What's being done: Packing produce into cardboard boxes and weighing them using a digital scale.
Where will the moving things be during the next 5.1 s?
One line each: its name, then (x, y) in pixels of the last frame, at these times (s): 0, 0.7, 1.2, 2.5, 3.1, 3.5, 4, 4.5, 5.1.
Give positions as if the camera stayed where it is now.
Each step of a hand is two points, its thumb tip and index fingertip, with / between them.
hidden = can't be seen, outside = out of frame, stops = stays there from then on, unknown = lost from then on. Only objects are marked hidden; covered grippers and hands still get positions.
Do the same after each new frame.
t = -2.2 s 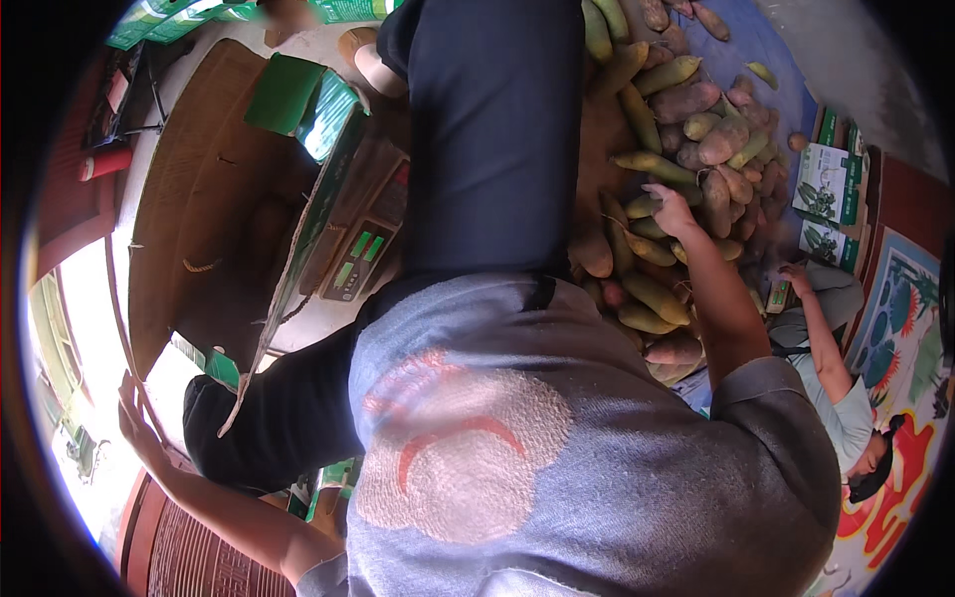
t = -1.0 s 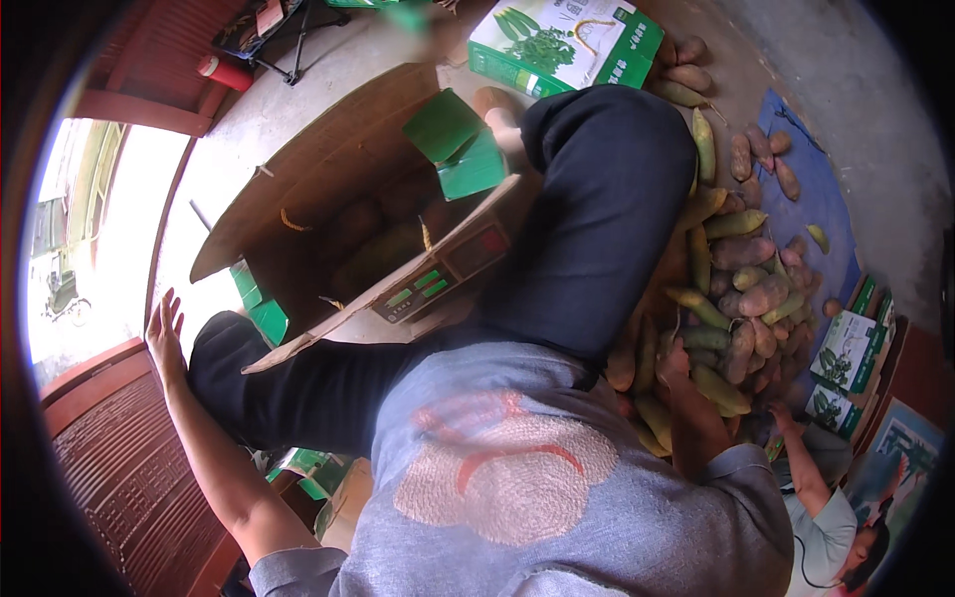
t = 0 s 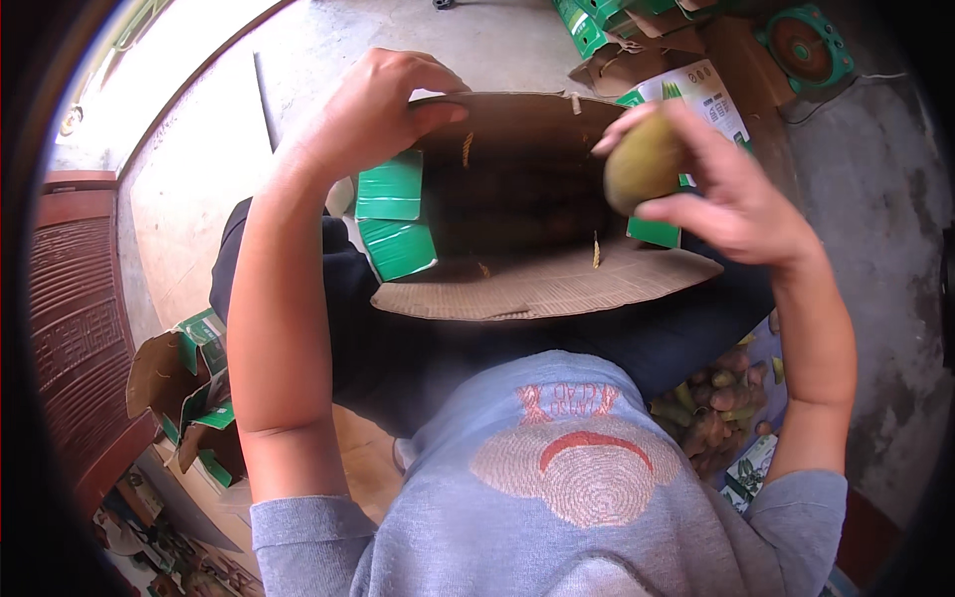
large purplish radish: hidden hidden hidden hidden (790, 312) (734, 201) (485, 186) hidden hidden
left hand: (458, 114)/(459, 87) (446, 111)/(447, 96) (311, 63)/(331, 27) (236, 152)/(241, 137) (367, 26)/(380, 6) (468, 111)/(465, 84) (452, 121)/(438, 108) (443, 118)/(444, 100) (293, 80)/(301, 56)
right hand: (655, 210)/(635, 126) (680, 192)/(648, 157) (758, 341)/(759, 343) (598, 404)/(621, 377) (796, 315)/(808, 318) (768, 255)/(783, 159) (474, 209)/(492, 159) (666, 188)/(643, 144) (691, 365)/(693, 359)

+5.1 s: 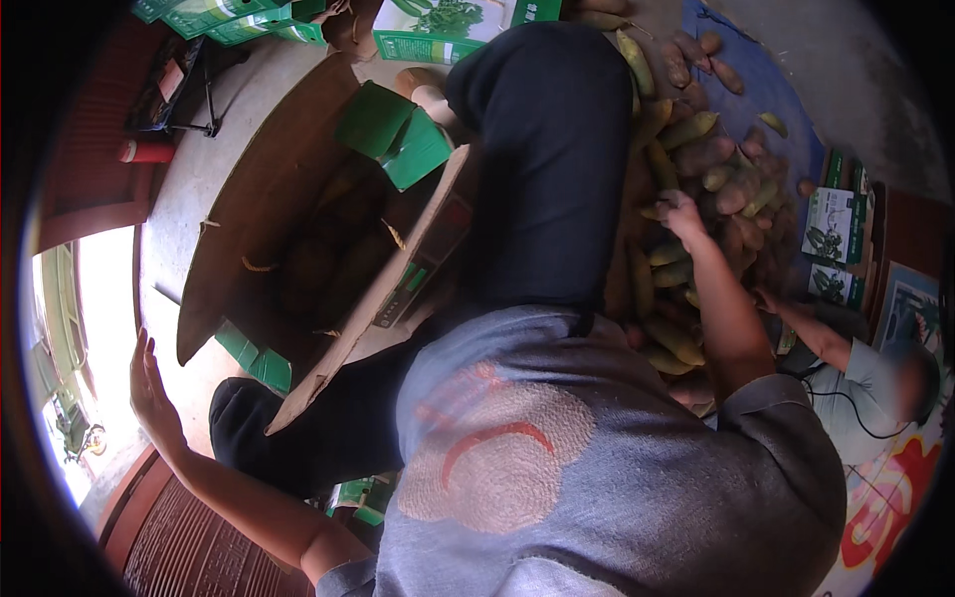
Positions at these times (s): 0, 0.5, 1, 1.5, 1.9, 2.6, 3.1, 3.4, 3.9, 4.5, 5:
green and white cardboard produce box: (328, 246) (328, 246) (328, 246) (328, 246) (328, 246) (328, 246) (330, 269) (327, 268) (316, 251) stops
yellow-green radish: hidden hidden hidden hidden (693, 107) (234, 240) (337, 233) (346, 218) stops
left hand: (146, 355)/(141, 330) (179, 388)/(176, 374) (178, 392)/(177, 379) (176, 395)/(175, 384) (167, 397)/(163, 385) (197, 284)/(194, 266) (195, 290)/(193, 274) (192, 291)/(189, 274) (134, 330)/(130, 305) (173, 381)/(171, 367) (178, 385)/(176, 373)
right hand: (659, 201)/(660, 193) (631, 274)/(642, 251) (630, 286)/(640, 255) (610, 262)/(628, 238) (680, 116)/(700, 106) (278, 236)/(207, 213) (363, 210)/(342, 210) (327, 220)/(298, 211) (687, 100)/(691, 109) (634, 294)/(632, 284) (702, 296)/(709, 270)

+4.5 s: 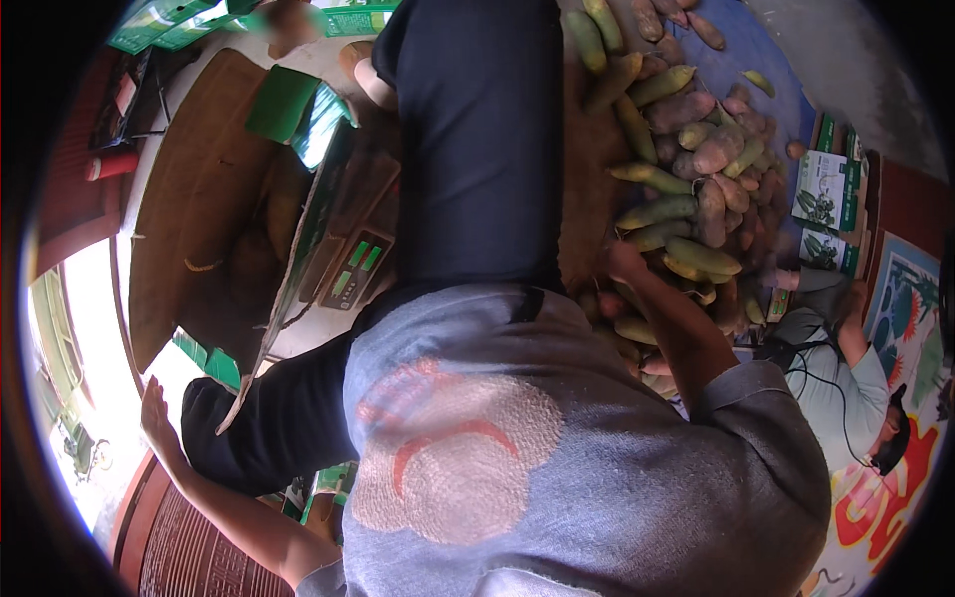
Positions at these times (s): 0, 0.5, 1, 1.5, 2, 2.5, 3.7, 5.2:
green and white cardboard produce box: (246, 231) (246, 231) (246, 231) (246, 231) (246, 231) (255, 255) (229, 482) hidden
left hand: (152, 389)/(149, 375) (156, 392)/(154, 381) (153, 394)/(150, 382) (157, 393)/(153, 379) (104, 382)/(86, 359) (155, 290)/(153, 288) (211, 526)/(213, 526) (106, 346)/(90, 322)
right hand: (607, 259)/(606, 249) (683, 259)/(688, 232) (670, 244)/(677, 218) (600, 214)/(616, 181) outside (319, 191)/(295, 209) (224, 477)/(227, 479) (518, 69)/(522, 65)

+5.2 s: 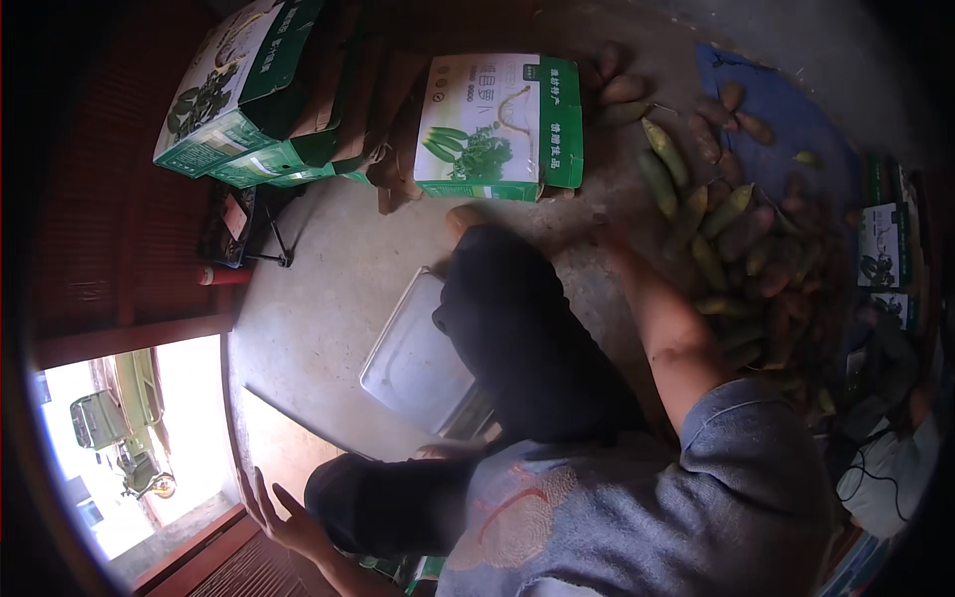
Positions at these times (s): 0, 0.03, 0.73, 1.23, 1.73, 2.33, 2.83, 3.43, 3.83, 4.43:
green and white cardboard produce box: (497, 127) (497, 127) (500, 110) (595, 145) (611, 167) (563, 131) (383, 220) (391, 397) (389, 380) (389, 380)
left hand: (274, 479)/(258, 462) (278, 473)/(261, 456) (362, 420)/(357, 397) (387, 403)/(381, 383) (390, 408)/(384, 388) (379, 416)/(372, 398) (292, 438)/(270, 412) (345, 487)/(307, 464) (353, 476)/(325, 451) (329, 497)/(294, 470)
right hand: (595, 229)/(598, 223) (597, 215)/(598, 210) (563, 109)/(565, 106) (665, 172)/(665, 159) (621, 200)/(616, 178) (596, 95)/(587, 87) (377, 255)/(371, 268) (404, 452)/(413, 457) (412, 475)/(393, 465) (706, 266)/(701, 248)

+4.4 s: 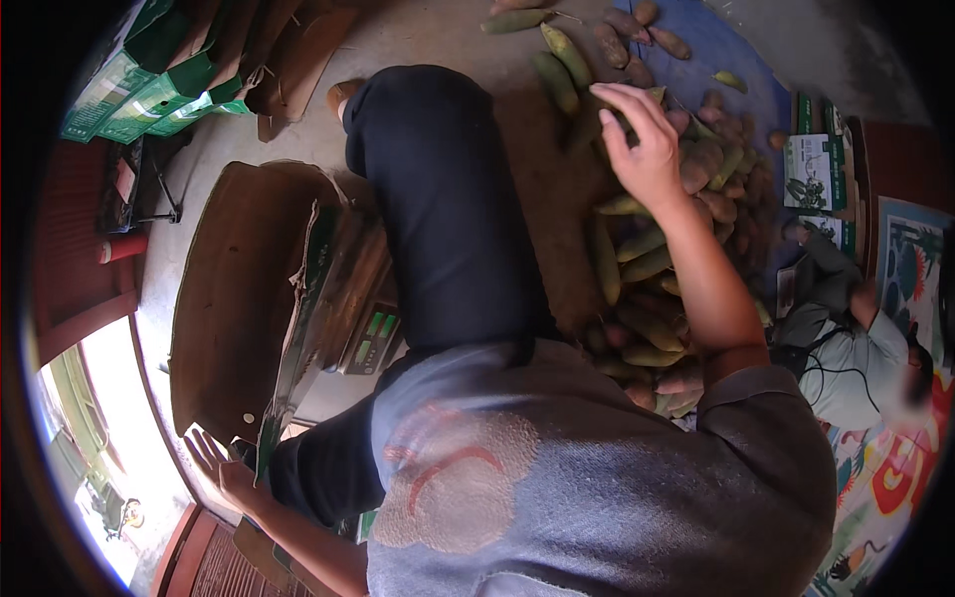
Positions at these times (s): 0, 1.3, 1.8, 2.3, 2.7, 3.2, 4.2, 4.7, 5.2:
dark green radish with yellow tip: (645, 243) (645, 243) (645, 243) (645, 243) (630, 202) (533, 184) (551, 205) stops
long green radish: (604, 261) (604, 261) (604, 261) (604, 261) (604, 261) (604, 261) (586, 271) (590, 248) (585, 246)
left hand: (228, 458)/(191, 435) (178, 479)/(171, 473) (194, 482)/(185, 473) (194, 478)/(186, 471) (194, 469)/(186, 461) (196, 489)/(187, 482) (191, 479)/(185, 471) stops
right hand: (608, 113)/(599, 88) (668, 236)/(701, 231) (541, 243)/(568, 217) (553, 223)/(574, 198) (626, 202)/(651, 212) (552, 202)/(558, 171) (577, 280)/(598, 261) (576, 246)/(603, 243) (639, 236)/(657, 243)

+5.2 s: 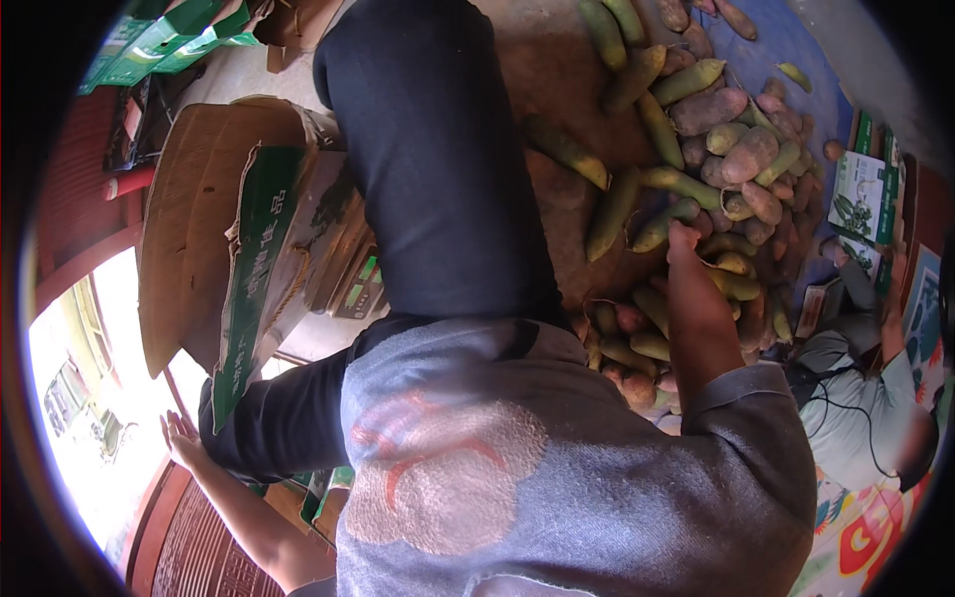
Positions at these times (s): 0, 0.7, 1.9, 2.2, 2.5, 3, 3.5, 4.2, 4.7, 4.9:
green and white cardboard produce box: (231, 254) (231, 254) (260, 278) (267, 285) (265, 287) (260, 259) stops
green radish: (662, 225) (628, 228) (149, 396) hidden hidden hidden hidden hidden hidden hidden
long green radish: (612, 213) (612, 213) (612, 213) (612, 213) (612, 213) (612, 213) (612, 213) (653, 200) hidden (92, 387)
left hand: (169, 416)/(163, 410) (166, 415)/(158, 407) (160, 340)/(157, 318) (160, 340)/(157, 320) (155, 344)/(147, 320) (122, 365)/(126, 335) (158, 409)/(152, 399) (155, 420)/(147, 411) (142, 374)/(137, 316) (161, 361)/(146, 313)
right hand: (672, 216)/(690, 228) (646, 209)/(678, 217) (245, 303)/(235, 280) (249, 307)/(237, 298) (252, 300)/(243, 291) outside (606, 210)/(626, 210) (653, 189)/(673, 187) unknown

